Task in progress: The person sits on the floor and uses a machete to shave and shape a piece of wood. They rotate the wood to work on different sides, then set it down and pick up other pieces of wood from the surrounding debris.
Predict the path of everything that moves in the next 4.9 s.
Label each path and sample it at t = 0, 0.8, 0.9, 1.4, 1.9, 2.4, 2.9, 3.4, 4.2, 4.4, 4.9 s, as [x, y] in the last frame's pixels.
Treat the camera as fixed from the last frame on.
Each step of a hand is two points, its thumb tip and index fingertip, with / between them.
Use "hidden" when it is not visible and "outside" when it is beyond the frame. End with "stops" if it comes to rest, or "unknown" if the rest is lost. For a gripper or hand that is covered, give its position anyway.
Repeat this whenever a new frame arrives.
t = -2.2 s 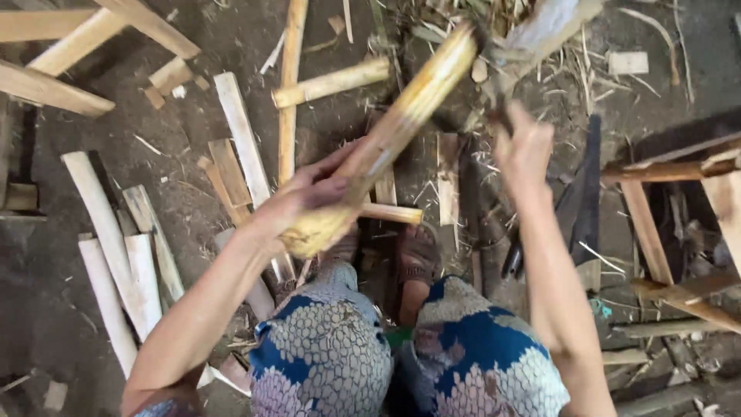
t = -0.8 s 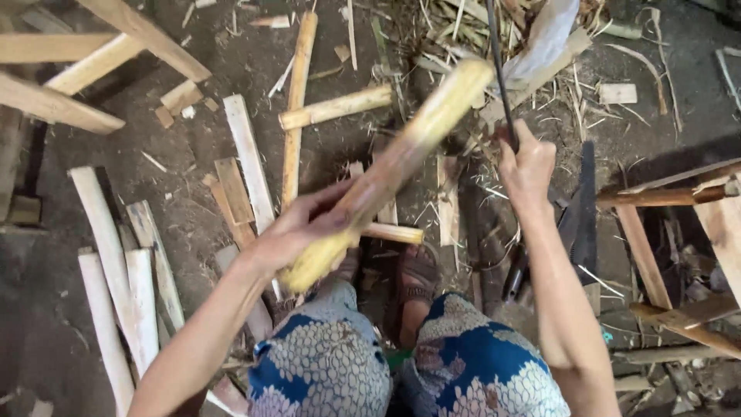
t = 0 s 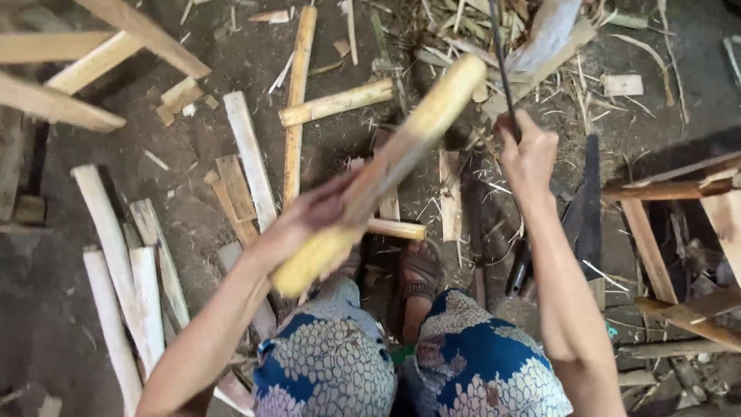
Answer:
peeled yellowish wooden stick: [382, 175] [350, 94] [338, 100] [425, 66] [378, 92] [389, 110] [410, 145] [412, 131] [411, 148] [346, 102] [334, 79]
curved machete with long handle: [509, 107] [561, 107] [583, 112] [496, 155] [495, 133] [569, 89] [519, 118] [526, 104] [581, 76] [568, 95] [521, 123]
left hand: [351, 206]/[368, 171] [314, 110]/[356, 71] [319, 87]/[363, 123] [370, 81]/[409, 109] [325, 102]/[384, 111] [345, 136]/[391, 156] [372, 131]/[397, 221] [367, 128]/[404, 195] [365, 155]/[414, 138] [325, 108]/[371, 117] [374, 82]/[337, 22]
right hand: [498, 129]/[495, 128] [538, 139]/[530, 141] [570, 134]/[557, 126] [532, 151]/[519, 163] [513, 166]/[511, 144] [560, 107]/[561, 120] [528, 142]/[524, 134] [527, 141]/[523, 128] [571, 99]/[571, 107] [566, 104]/[568, 119] [494, 144]/[476, 192]

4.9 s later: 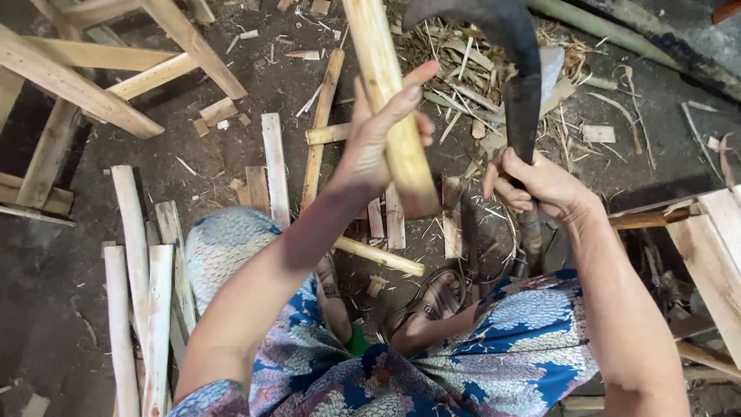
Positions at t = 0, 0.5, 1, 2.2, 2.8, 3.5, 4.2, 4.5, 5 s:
peeled yellowish wooden stick: [387, 93] [438, 119] [428, 100] [429, 123] [420, 128] [416, 143] [390, 103] [372, 70] [435, 171]
curved machete with long handle: [521, 139] [494, 151] [534, 148] [497, 133] [484, 150] [613, 105] [601, 109] [561, 104] [572, 105]
left hand: [421, 94]/[390, 55] [475, 90]/[445, 51] [461, 115]/[434, 55] [427, 79]/[444, 92] [418, 97]/[432, 99] [413, 112]/[449, 135] [379, 84]/[399, 68] [380, 90]/[374, 40] [438, 152]/[469, 164]
right hand: [501, 154]/[484, 195] [473, 173]/[492, 197] [506, 163]/[486, 196] [493, 172]/[491, 174] [492, 168]/[486, 159] [592, 82]/[571, 101] [566, 87]/[572, 63] [521, 95]/[506, 81] [547, 90]/[525, 84]

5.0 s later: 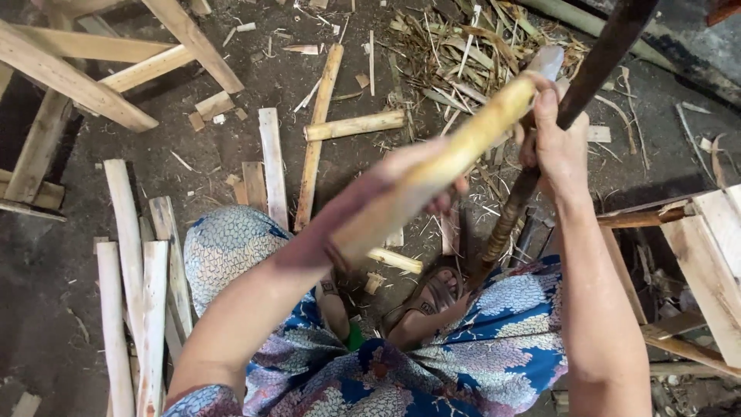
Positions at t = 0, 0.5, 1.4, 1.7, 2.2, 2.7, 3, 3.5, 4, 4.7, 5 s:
peeled yellowish wooden stick: [438, 169] [418, 131] [425, 142] [423, 146] [397, 123] [420, 138] [427, 140] [428, 145] [410, 141] [392, 125] [427, 157]
curved machete with long handle: [573, 104] [475, 141] [510, 101] [506, 109] [445, 165] [460, 175] [469, 165] [463, 167] [452, 162] [439, 170] [484, 137]
left hand: [442, 150]/[471, 162] [413, 103]/[439, 118] [417, 124]/[437, 113] [412, 128]/[434, 122] [391, 97]/[412, 84] [416, 110]/[429, 98] [425, 114]/[443, 111] [419, 123]/[438, 113] [401, 122]/[416, 110] [386, 112]/[389, 92] [436, 134]/[432, 99]
right hand: [549, 89]/[526, 83] [475, 158]/[465, 159] [495, 115]/[499, 123] [504, 125]/[501, 126] [453, 179]/[447, 175] [462, 175]/[460, 180] [468, 171]/[466, 174] [467, 177]/[461, 171] [460, 178]/[451, 164] [448, 182]/[443, 175] [465, 149]/[468, 140]

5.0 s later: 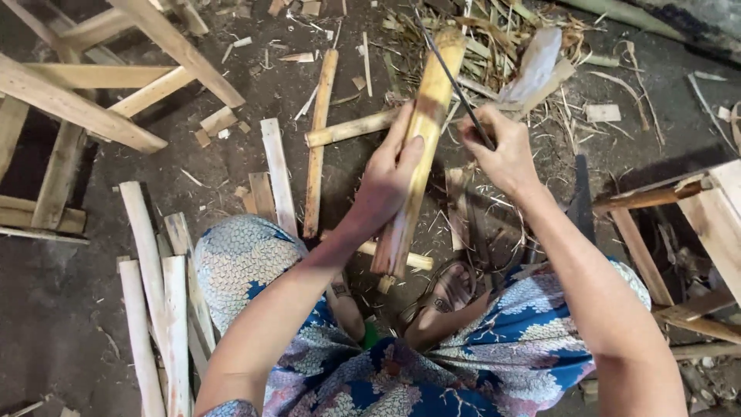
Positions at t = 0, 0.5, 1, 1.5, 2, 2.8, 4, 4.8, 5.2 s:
peeled yellowish wooden stick: [419, 153] [443, 166] [417, 165] [379, 134] [391, 149] [376, 155] [375, 170] [367, 162] [365, 167]
curved machete with long handle: [479, 127] [483, 137] [541, 101] [512, 103] [465, 105] [483, 79] [477, 86] [425, 155] [436, 134]
left hand: [424, 130]/[419, 95] [446, 159]/[438, 119] [415, 143]/[411, 111] [366, 126]/[379, 109] [378, 121]/[398, 108] [361, 150]/[381, 115] [368, 148]/[384, 116] [362, 146]/[371, 117] [366, 144]/[379, 105]
right hand: [461, 141]/[463, 131] [452, 139]/[463, 155] [504, 123]/[503, 129] [487, 105]/[483, 114] [464, 118]/[460, 127] [469, 85]/[469, 98] [464, 94]/[465, 101] [428, 166]/[428, 163] [440, 150]/[437, 143]

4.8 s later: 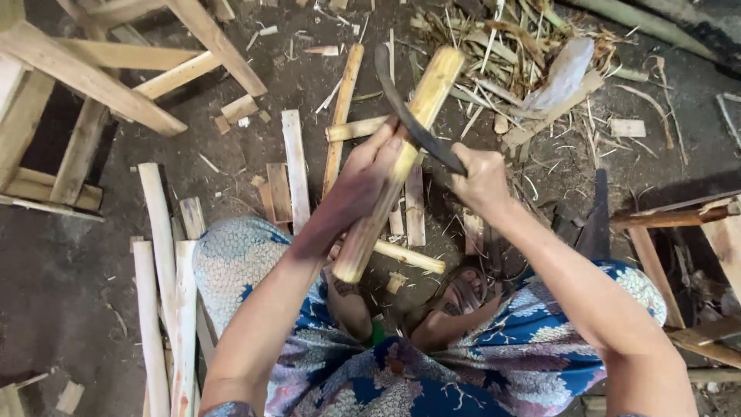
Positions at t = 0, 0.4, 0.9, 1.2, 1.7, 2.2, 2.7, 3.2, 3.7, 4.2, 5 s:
peeled yellowish wooden stick: [399, 164] [400, 170] [394, 158] [400, 163] [409, 173] [397, 167] [423, 192] [398, 173] [406, 169] [414, 175] [423, 192]
curved machete with long handle: [449, 160] [463, 139] [456, 151] [466, 142] [462, 151] [517, 100] [521, 112] [545, 95] [460, 155] [476, 132] [522, 111]
left hand: [397, 148]/[406, 119] [406, 148]/[418, 108] [384, 134]/[400, 110] [385, 140]/[404, 113] [397, 151]/[413, 121] [388, 142]/[409, 117] [436, 182]/[435, 139] [394, 140]/[437, 147] [402, 142]/[418, 133] [424, 152]/[429, 120] [434, 173]/[437, 138]
right hand: [452, 171]/[452, 168] [465, 156]/[463, 149] [458, 158]/[457, 164] [463, 142]/[462, 154] [461, 156]/[464, 161] [508, 93]/[506, 120] [500, 111]/[500, 115] [527, 100]/[523, 110] [459, 167]/[453, 169] [477, 149]/[471, 142] [493, 113]/[494, 124]

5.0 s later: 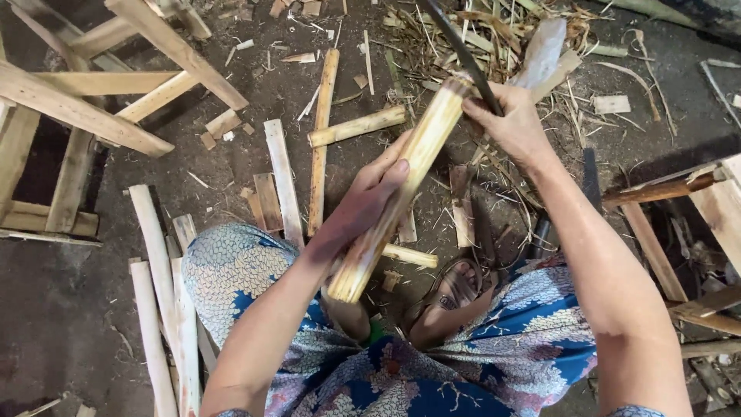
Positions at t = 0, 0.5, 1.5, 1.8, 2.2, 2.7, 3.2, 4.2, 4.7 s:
peeled yellowish wooden stick: [401, 188] [389, 183] [396, 190] [398, 191] [393, 180] [382, 169] [375, 179] [373, 167] [374, 171]
curved machete with long handle: [490, 98] [545, 59] [504, 87] [506, 88] [487, 106] [424, 162] [442, 125] [431, 151] [427, 153]
left hand: [407, 168]/[410, 133] [390, 160]/[415, 143] [399, 158]/[432, 173] [402, 157]/[431, 173] [385, 154]/[392, 131] [373, 135]/[398, 148] [376, 148]/[382, 117] [363, 130]/[389, 140] [366, 134]/[387, 133]
right hand: [462, 104]/[465, 115] [522, 76]/[559, 6] [479, 98]/[486, 88] [480, 93]/[489, 94] [459, 108]/[468, 112] [418, 166]/[422, 175] [434, 135]/[437, 144] [430, 165]/[430, 170] [423, 160]/[427, 167]

